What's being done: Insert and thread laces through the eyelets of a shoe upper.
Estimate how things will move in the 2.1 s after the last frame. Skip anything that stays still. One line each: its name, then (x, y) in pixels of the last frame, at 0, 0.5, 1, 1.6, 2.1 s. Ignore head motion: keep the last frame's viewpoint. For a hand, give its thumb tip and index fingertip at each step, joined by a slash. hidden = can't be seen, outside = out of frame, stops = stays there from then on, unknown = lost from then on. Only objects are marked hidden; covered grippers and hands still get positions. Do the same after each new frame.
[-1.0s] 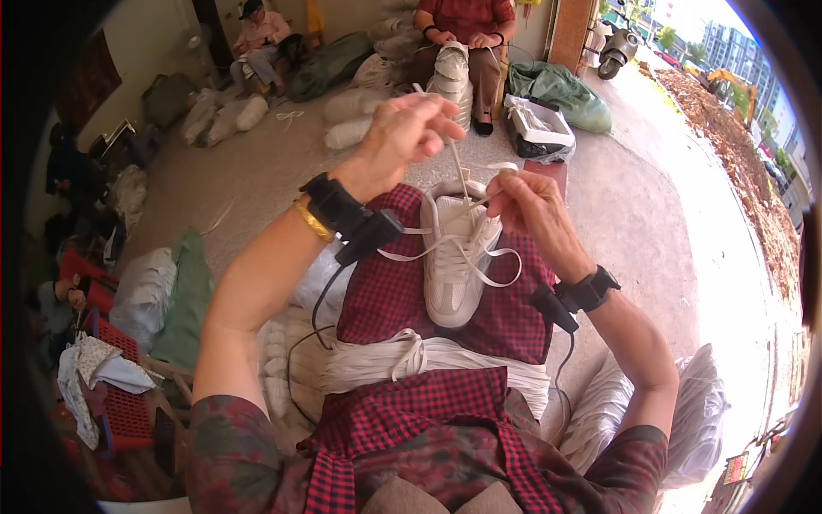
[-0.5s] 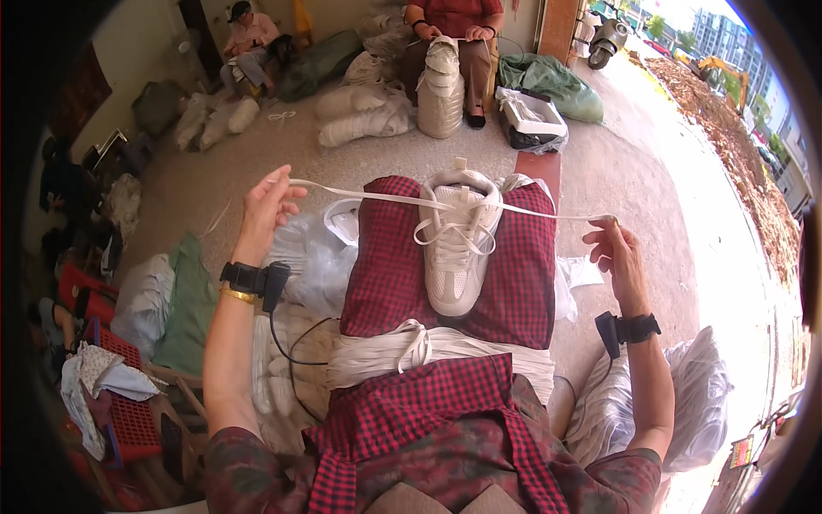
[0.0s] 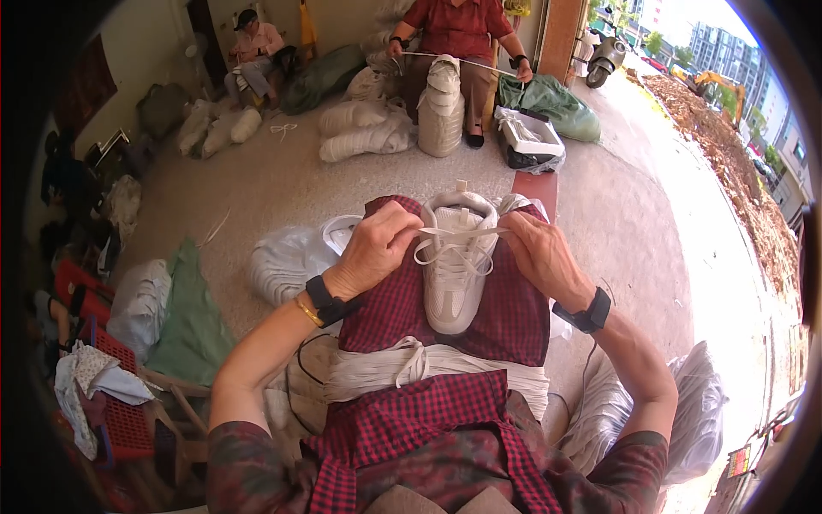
white shoelace: (457, 236) (457, 241) (456, 240) (469, 256) (469, 254)
left hand: (414, 234)/(419, 218) (325, 212)/(332, 198) (279, 204)/(283, 192) (458, 228)/(469, 223) (460, 236)/(467, 232)
right hand: (509, 238)/(507, 226) (592, 235)/(592, 232) (616, 237)/(611, 221) (496, 254)/(493, 245) (488, 254)/(490, 244)

